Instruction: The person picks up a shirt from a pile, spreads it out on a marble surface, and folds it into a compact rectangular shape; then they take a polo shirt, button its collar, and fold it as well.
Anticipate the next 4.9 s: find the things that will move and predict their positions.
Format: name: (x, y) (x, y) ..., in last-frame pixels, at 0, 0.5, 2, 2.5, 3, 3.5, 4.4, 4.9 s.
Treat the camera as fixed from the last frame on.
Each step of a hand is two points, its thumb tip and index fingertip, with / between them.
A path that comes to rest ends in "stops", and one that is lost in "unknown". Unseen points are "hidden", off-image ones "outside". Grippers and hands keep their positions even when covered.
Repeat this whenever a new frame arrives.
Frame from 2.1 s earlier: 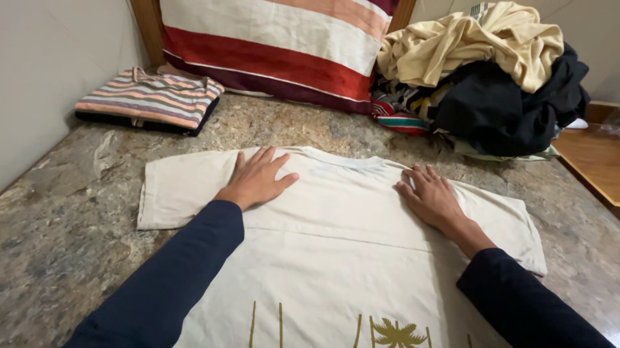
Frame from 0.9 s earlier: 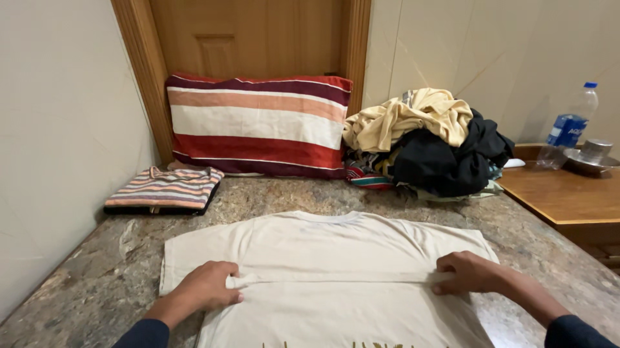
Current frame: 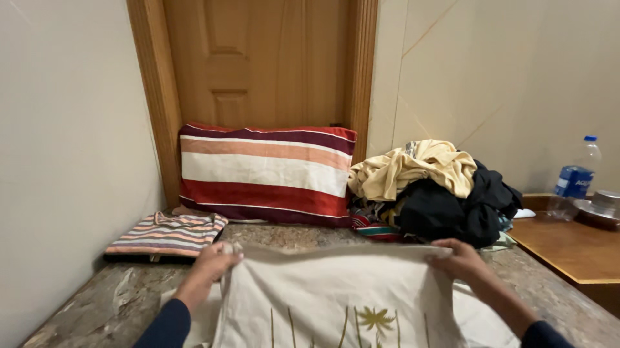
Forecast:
white palm-print T-shirt: (339, 302) (335, 322) outside outside outside outside outside outside
left hand: (241, 256)/(239, 254) (241, 260)/(241, 259) (315, 323)/(308, 298) (272, 308)/(264, 286) (261, 334)/(251, 304) (166, 338)/(130, 331) (230, 306)/(229, 316) (230, 319)/(234, 304)
right hand: (430, 255)/(431, 247) (421, 262)/(424, 249) (368, 311)/(376, 295) (401, 307)/(409, 289) (399, 326)/(408, 297) (242, 339)/(252, 311) outside outside/(212, 343)

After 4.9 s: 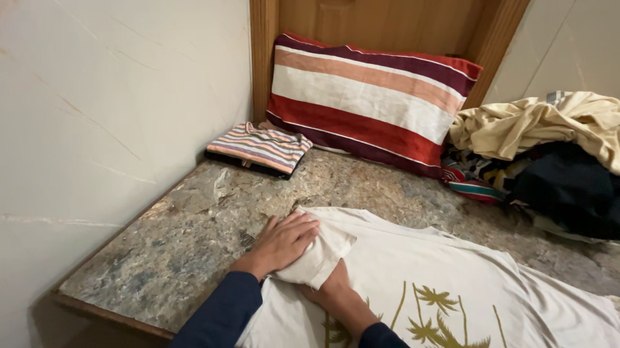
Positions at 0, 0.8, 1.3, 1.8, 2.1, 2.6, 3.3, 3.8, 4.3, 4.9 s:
white palm-print T-shirt: (412, 292) (420, 291) (415, 297) (362, 290) (362, 290) (362, 290) (362, 275) (366, 268) (361, 276) (356, 274)
left hand: (315, 235)/(316, 223) (323, 241)/(326, 226) (335, 255)/(327, 224) (294, 240)/(289, 213) (320, 235)/(311, 212) (332, 243)/(324, 217) (469, 303)/(446, 246) (467, 302)/(448, 248) (402, 219)/(404, 221) (463, 258)/(448, 254)
right hand: (294, 283)/(293, 251) (349, 240)/(362, 238) (346, 238)/(356, 219) (336, 250)/(346, 232) (328, 254)/(337, 237) (490, 265)/(498, 252) (507, 271)/(532, 274) (503, 231)/(513, 242) (422, 229)/(416, 234) (468, 264)/(465, 268)

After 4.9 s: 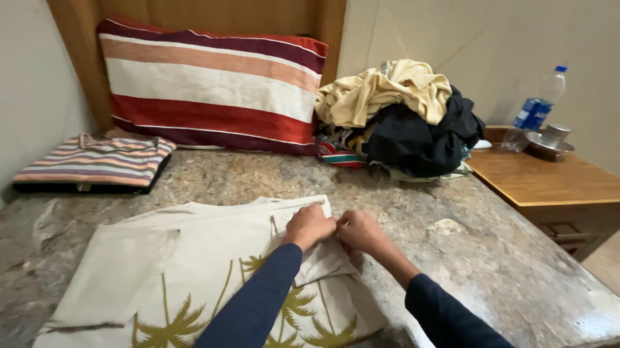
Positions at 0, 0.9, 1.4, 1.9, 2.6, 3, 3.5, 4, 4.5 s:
white palm-print T-shirt: (213, 276) (229, 285) (245, 284) (238, 289) (230, 286) (230, 286) (234, 287) (226, 284) (216, 287)
left hand: (333, 220)/(322, 220) (334, 213)/(335, 225) (326, 197)/(328, 208) (208, 222)/(204, 221) (217, 258)/(207, 228) (220, 269)/(207, 240) (155, 244)/(140, 254) stops
right hand: (338, 224)/(339, 228) (337, 246)/(337, 247) (330, 249)/(336, 233) (275, 244)/(284, 234) (270, 244)/(293, 219) (275, 247)/(295, 222) (278, 247)/(295, 220) (261, 246)/(275, 219) (114, 330)/(129, 305)

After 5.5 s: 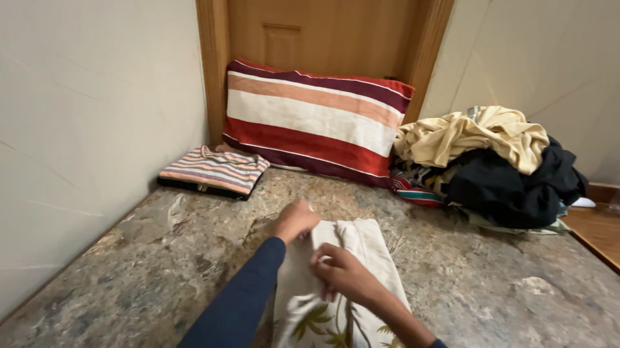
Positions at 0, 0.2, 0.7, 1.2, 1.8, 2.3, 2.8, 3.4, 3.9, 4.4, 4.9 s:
white palm-print T-shirt: (339, 290) (340, 288) (351, 292) (365, 292) (365, 292) (359, 288) (358, 283) (353, 266) (350, 265) (348, 260) (348, 260)
left hand: (313, 217)/(309, 223) (326, 231)/(320, 234) (339, 233)/(332, 232) (342, 285)/(332, 260) (301, 265)/(316, 251) (289, 294)/(313, 280) (300, 306)/(313, 291) (307, 242)/(307, 248) (304, 246)/(295, 245) (358, 260)/(356, 249) (356, 242)/(349, 224)
right hand: (315, 266)/(313, 266) (336, 280)/(338, 281) (344, 296)/(347, 288) (369, 285)/(364, 272) (419, 286)/(408, 270) (411, 304)/(405, 275) (411, 324)/(398, 296) (403, 266)/(402, 272) (402, 257)/(408, 261) (390, 253)/(397, 238) (370, 240)/(377, 227)

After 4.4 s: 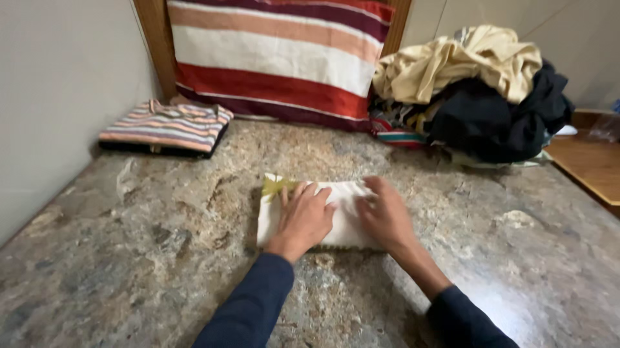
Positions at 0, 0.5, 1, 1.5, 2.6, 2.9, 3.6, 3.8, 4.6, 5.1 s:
white palm-print T-shirt: (327, 215) (327, 215) (320, 194) (334, 183) (282, 168) (293, 174) (308, 205) (276, 180) (170, 124) (178, 140)
left hand: (330, 207)/(328, 195) (330, 187)/(322, 170) (332, 179)/(325, 164) (330, 174)/(331, 162) (295, 160)/(301, 159) (244, 174)/(260, 180) (257, 187)/(252, 169) (221, 159)/(214, 146) (104, 86)/(107, 78) (124, 124)/(127, 121)
right hand: (365, 196)/(371, 180) (344, 184)/(353, 170) (353, 184)/(368, 180) (341, 150)/(348, 151) (304, 140)/(288, 153) (339, 157)/(340, 162) (353, 191)/(352, 187) (322, 174)/(322, 170) (195, 113)/(204, 109) (192, 142)/(201, 132)

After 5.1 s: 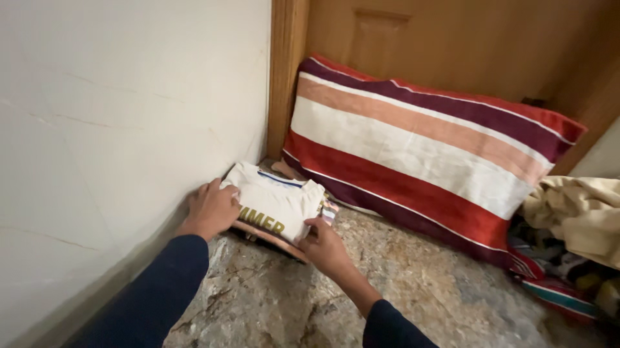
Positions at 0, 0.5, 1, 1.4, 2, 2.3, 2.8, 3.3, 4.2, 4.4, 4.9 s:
white palm-print T-shirt: (271, 203) (265, 181) stops
pale yellow polo shirt: (576, 213) (576, 213) (576, 213) (596, 197) (558, 223) (539, 179) (412, 195) (354, 253) (391, 277) (394, 266) (398, 250)
left hand: (234, 199)/(237, 194) (374, 226)/(372, 198) outside outside outside outside outside (357, 254)/(348, 221) outside outside outside
right hand: (298, 236)/(307, 221) (429, 252)/(440, 234) outside outside outside outside (537, 268)/(519, 256) outside/(601, 313) outside outside outside

